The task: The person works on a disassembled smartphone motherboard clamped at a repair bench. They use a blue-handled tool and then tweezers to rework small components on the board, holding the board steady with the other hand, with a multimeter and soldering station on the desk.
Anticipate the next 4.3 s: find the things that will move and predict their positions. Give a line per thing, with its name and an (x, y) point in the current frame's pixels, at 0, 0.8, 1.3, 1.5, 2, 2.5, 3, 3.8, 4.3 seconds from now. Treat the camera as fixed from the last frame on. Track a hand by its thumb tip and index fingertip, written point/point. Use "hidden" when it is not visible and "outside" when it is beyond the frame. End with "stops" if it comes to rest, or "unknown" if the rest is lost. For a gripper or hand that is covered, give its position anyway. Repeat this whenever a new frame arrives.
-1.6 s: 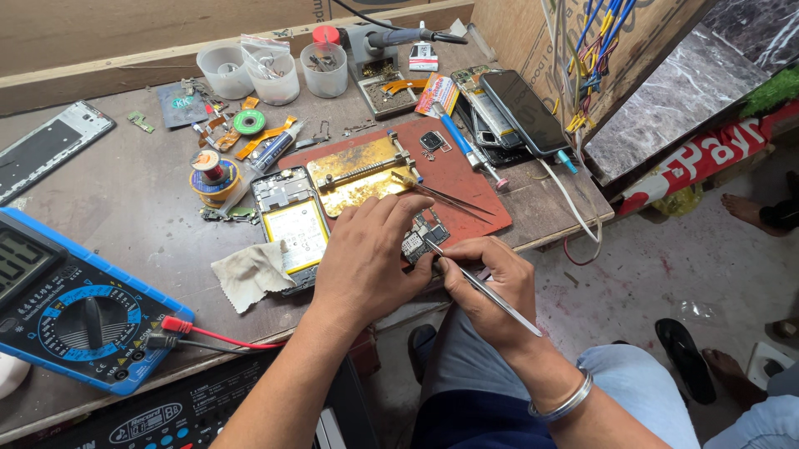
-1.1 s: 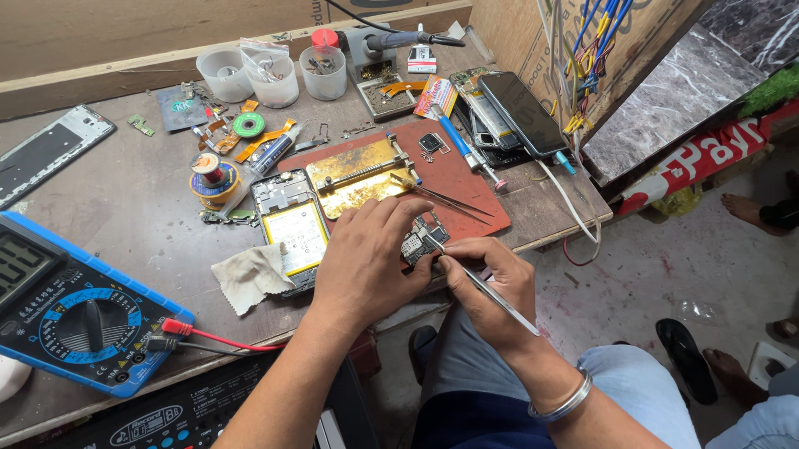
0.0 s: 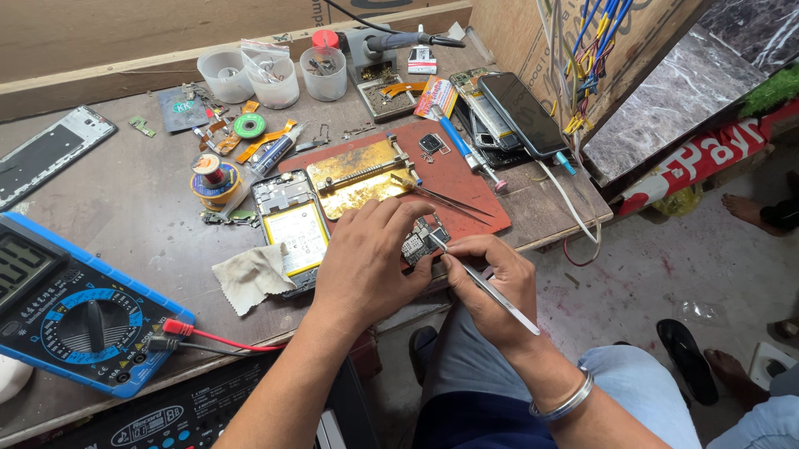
right hand: (446, 259)/(450, 249) (446, 261)/(449, 251) (447, 262)/(451, 251) (446, 259)/(451, 250) (452, 262)/(457, 253) (451, 262)/(457, 253) (459, 264)/(465, 258) stops

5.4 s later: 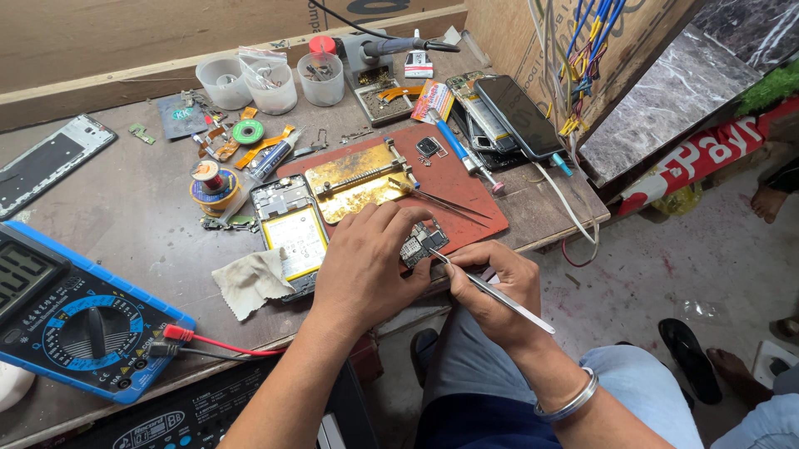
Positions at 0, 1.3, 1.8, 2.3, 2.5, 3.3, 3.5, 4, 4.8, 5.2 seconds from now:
silver metal scalpel: (492, 292) (490, 291) (493, 291) (518, 293) (514, 296) (525, 299) (513, 296) (506, 308) (527, 291) (510, 297)
left hand: (427, 264)/(424, 219) (427, 265)/(426, 219) (424, 262)/(425, 219) (424, 263)/(425, 221) (425, 262)/(426, 221) (425, 263)/(425, 224) (424, 263)/(425, 224) (425, 264)/(426, 227) (429, 259)/(429, 234) (427, 269)/(426, 259)
right hand: (451, 268)/(455, 261) (447, 270)/(452, 262) (453, 266)/(460, 256) (475, 261)/(484, 258) (473, 262)/(482, 257) (488, 268)/(493, 264) (479, 267)/(485, 256) (472, 274)/(480, 274) (483, 279)/(490, 260) (466, 289)/(471, 273)

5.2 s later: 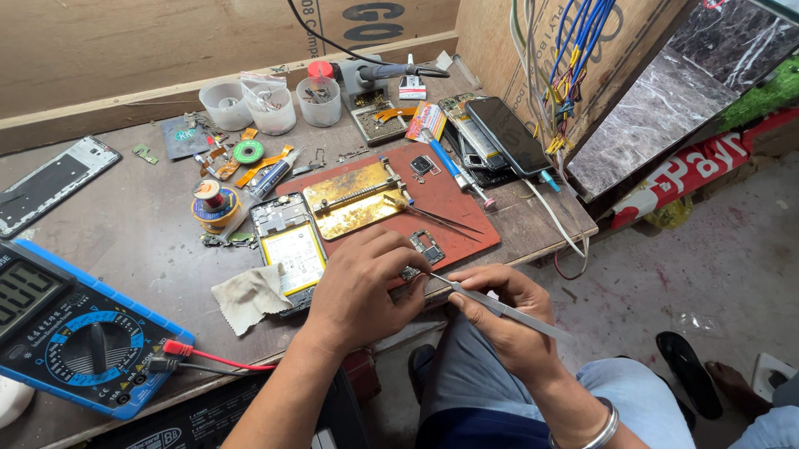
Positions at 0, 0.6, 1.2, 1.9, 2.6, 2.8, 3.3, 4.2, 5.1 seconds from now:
silver metal scalpel: (502, 309) (498, 321) (500, 321) (420, 296) (358, 287) (363, 304) (362, 302) (384, 293) (388, 265)
tweezers with yellow-wrapped end: (431, 216) (431, 216) (431, 216) (431, 216) (431, 216) (433, 218) (433, 198) (482, 241) (480, 271)
left hand: (421, 282)/(420, 272) (421, 287)/(421, 278) (416, 288)/(421, 282) (433, 307)/(440, 281) (407, 256)/(406, 249) (405, 254)/(401, 243) (407, 252)/(406, 244) (425, 285)/(409, 255) (413, 257)/(400, 250)
right hand: (459, 302)/(464, 286) (452, 309)/(455, 300) (453, 310)/(459, 296) (445, 306)/(458, 290) (454, 282)/(456, 242) (458, 236)/(453, 215) (448, 205)/(443, 198) (459, 248)/(445, 246) (480, 286)/(472, 265)

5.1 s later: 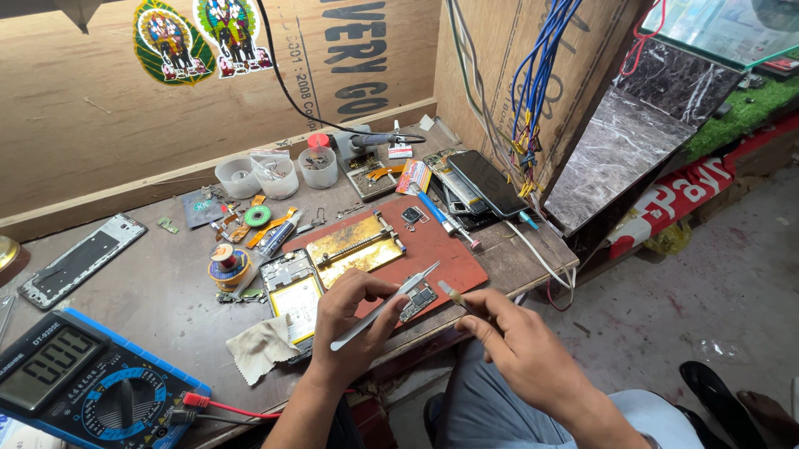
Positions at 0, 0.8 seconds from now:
right hand: (470, 322)/(461, 303) (462, 308)/(455, 286)

